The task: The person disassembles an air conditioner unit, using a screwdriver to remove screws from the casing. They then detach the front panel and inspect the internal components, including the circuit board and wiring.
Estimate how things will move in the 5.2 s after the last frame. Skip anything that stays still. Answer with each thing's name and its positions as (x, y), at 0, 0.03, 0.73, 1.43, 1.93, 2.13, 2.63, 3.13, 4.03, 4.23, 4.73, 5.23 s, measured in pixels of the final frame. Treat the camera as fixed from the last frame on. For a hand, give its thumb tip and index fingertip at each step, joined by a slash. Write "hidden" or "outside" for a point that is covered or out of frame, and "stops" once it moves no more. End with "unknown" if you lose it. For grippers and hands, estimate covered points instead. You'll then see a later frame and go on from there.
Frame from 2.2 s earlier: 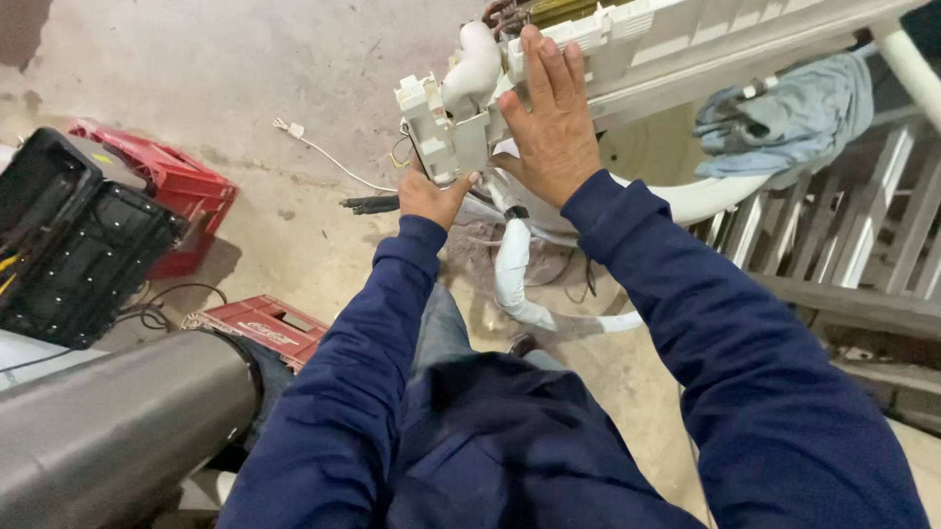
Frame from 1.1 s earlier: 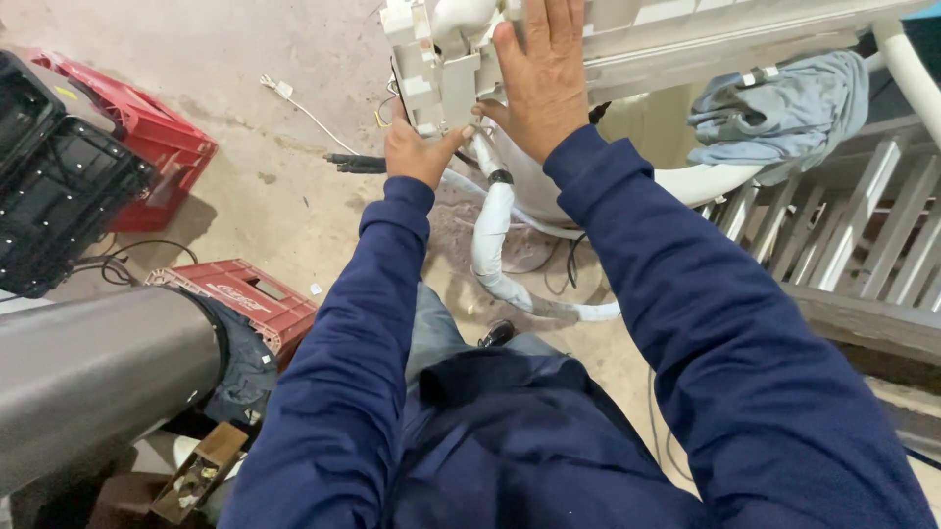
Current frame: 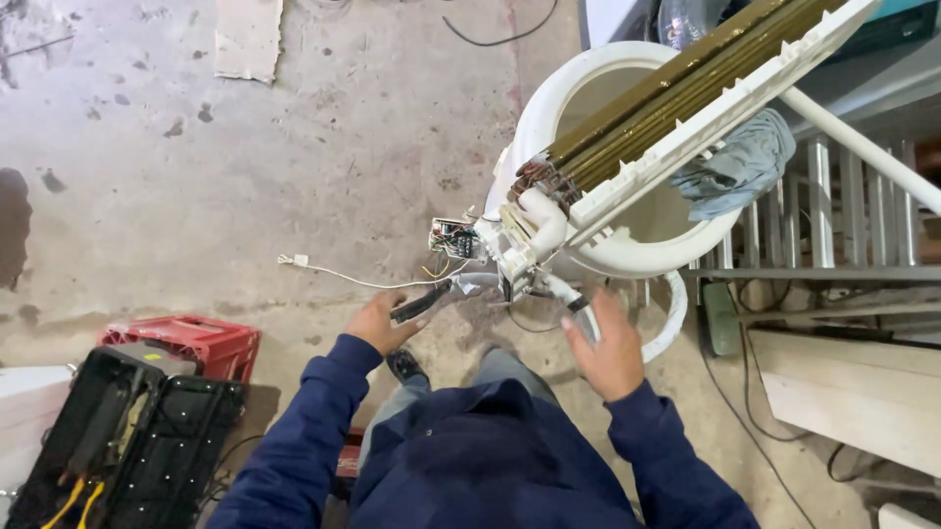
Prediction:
air conditioner unit with gold coil: (676, 110) (676, 110) (676, 110) (676, 110) (669, 131) (657, 149) (655, 132) (647, 148) stops
left hand: (420, 329)/(403, 297) (409, 327)/(392, 298) (322, 240)/(306, 243) (410, 21)/(426, 17) outside outside outside (480, 32)/(504, 56) (249, 458)/(264, 481) outside outside outside
right hand: (562, 325)/(583, 284) (553, 337)/(572, 299) (426, 315)/(429, 315) (457, 54)/(493, 63) (783, 16)/(799, 34) (787, 24)/(801, 33) (783, 16)/(804, 35) (452, 60)/(458, 85) outside outside outside outside

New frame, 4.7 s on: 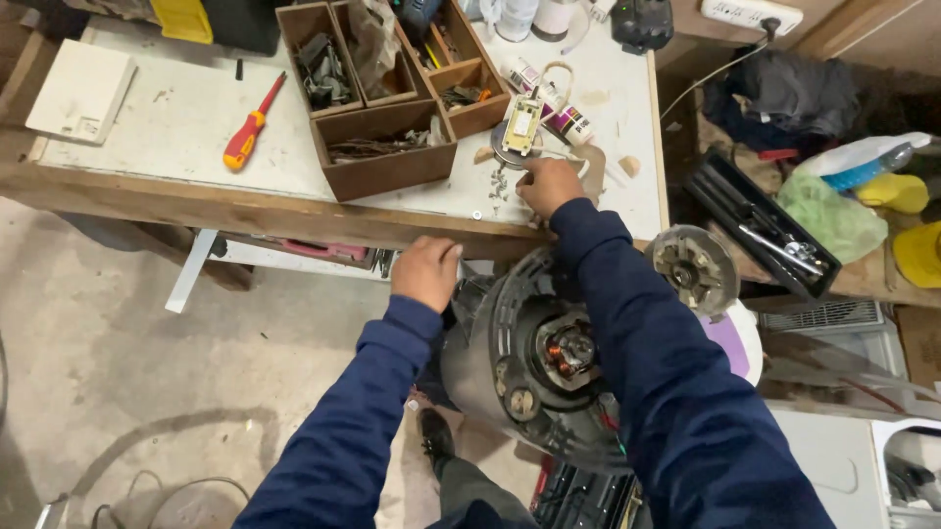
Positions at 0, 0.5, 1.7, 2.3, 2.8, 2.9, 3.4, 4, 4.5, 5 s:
red and yellow screwdriver: (253, 123) (253, 123) (243, 126) (132, 339) outside outside hidden hidden hidden outside
small metal screws: (498, 185) (506, 178) (264, 449) hidden hidden hidden outside hidden hidden hidden
left hand: (458, 247)/(453, 246) (506, 213)/(491, 208) (236, 428)/(265, 421) outside outside outside unknown
right hand: (520, 190)/(521, 180) (518, 193)/(519, 175) (197, 169)/(217, 138) unknown

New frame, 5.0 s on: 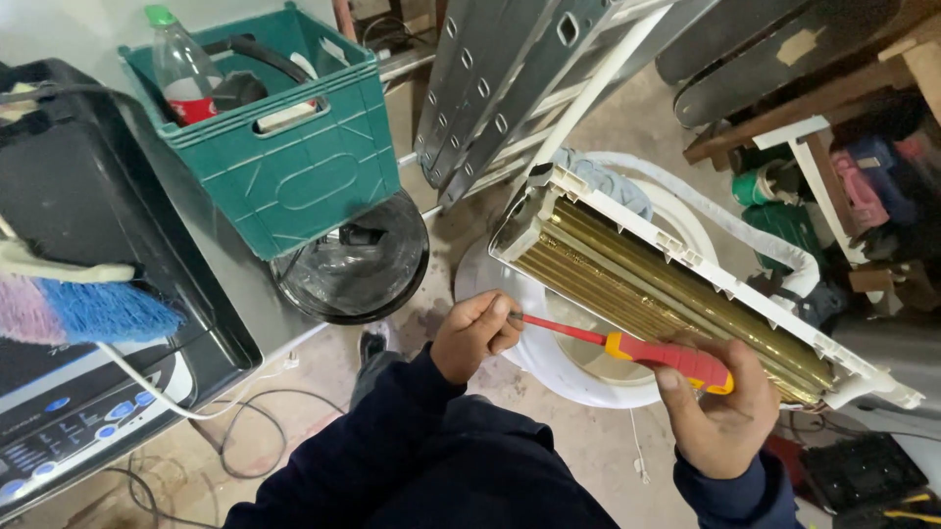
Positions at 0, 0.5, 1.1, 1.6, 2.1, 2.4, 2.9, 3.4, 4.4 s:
red and yellow screwdriver: (628, 348) (522, 278) (489, 251) (486, 242) (494, 241) (494, 249) (492, 253) (496, 252) (500, 247)
small metal screws: (515, 314) (503, 236) hidden hidden hidden hidden hidden hidden hidden
left hand: (502, 299)/(516, 320) (500, 221)/(510, 248) (511, 206)/(507, 223) (509, 198)/(509, 211) (507, 190)/(497, 200) (509, 200)/(501, 210) (506, 205)/(497, 210) (510, 203)/(504, 210) (515, 199)/(506, 209)
right hand: (665, 364)/(703, 338) (515, 311)/(538, 308) (455, 275)/(482, 265) (453, 259)/(477, 259) (468, 259)/(484, 257) (497, 270)/(470, 265) (472, 272)/(482, 277) (491, 271)/(481, 263) (468, 260)/(495, 275)

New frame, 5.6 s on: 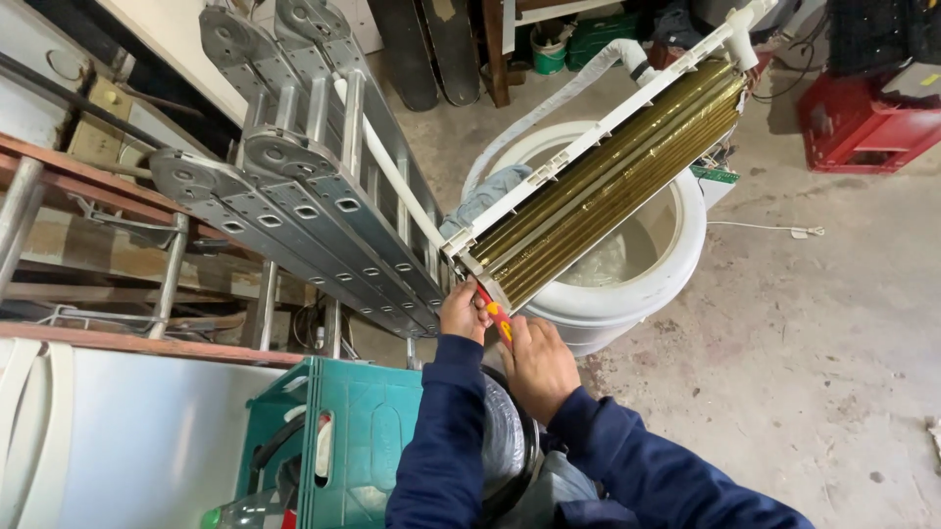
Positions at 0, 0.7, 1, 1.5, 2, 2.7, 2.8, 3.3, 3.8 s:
right hand: (495, 343)/(517, 326) (506, 320)/(517, 325) (513, 312)/(511, 325) (508, 319)/(506, 331) (491, 331)/(501, 326) (495, 321)/(503, 327) (506, 308)/(493, 324) (491, 322)/(504, 308) (489, 332)/(507, 313)

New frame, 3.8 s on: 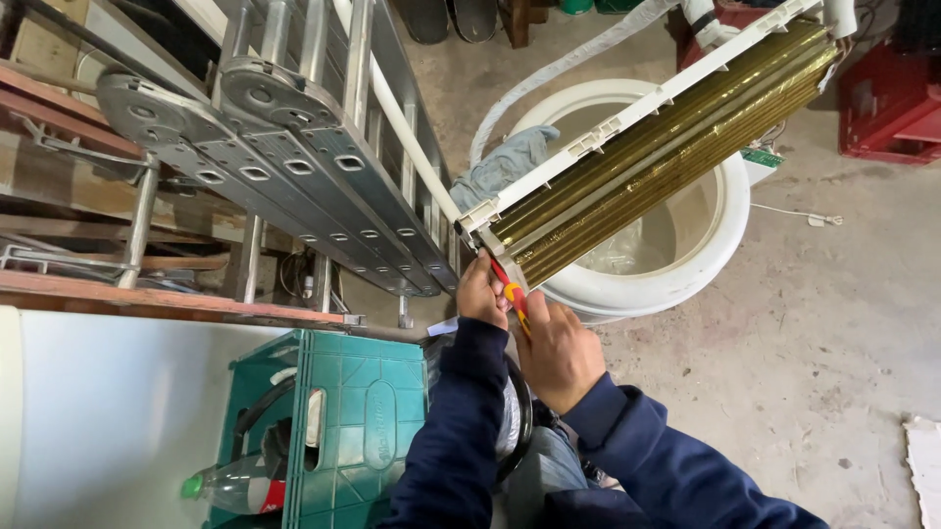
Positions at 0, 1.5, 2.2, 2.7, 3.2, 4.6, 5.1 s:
red and yellow screwdriver: (513, 292) (511, 290) (503, 273) (505, 288) stops
left hand: (481, 250)/(494, 265) (485, 259)/(502, 265) (483, 259)/(497, 270) (463, 255)/(454, 217) stops
right hand: (508, 331)/(530, 310) (506, 317)/(527, 301) (510, 295)/(520, 284) (505, 308)/(525, 305) (510, 313)/(525, 309) (519, 326)/(520, 305) (504, 306)/(527, 289)

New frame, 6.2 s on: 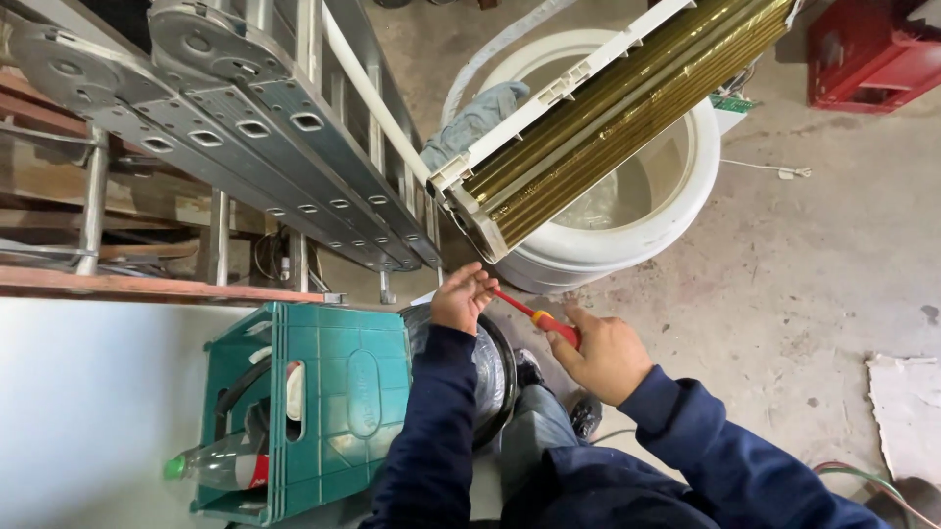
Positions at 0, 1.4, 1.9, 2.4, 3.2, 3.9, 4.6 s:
red and yellow screwdriver: (541, 319) (532, 313) (514, 299) (508, 294) (504, 287) (511, 287) (510, 280)
left hand: (471, 280)/(477, 266) (467, 266)/(479, 265) (463, 253)/(470, 257) (474, 242)/(477, 253) (476, 255)/(484, 267) (486, 253)/(492, 271) (489, 261)/(503, 264)
right hand: (553, 339)/(567, 316) (541, 340)/(553, 313) (515, 322)/(532, 314) (505, 315)/(520, 307) (509, 294)/(519, 301) (510, 322)/(534, 301) (525, 307)/(532, 298)

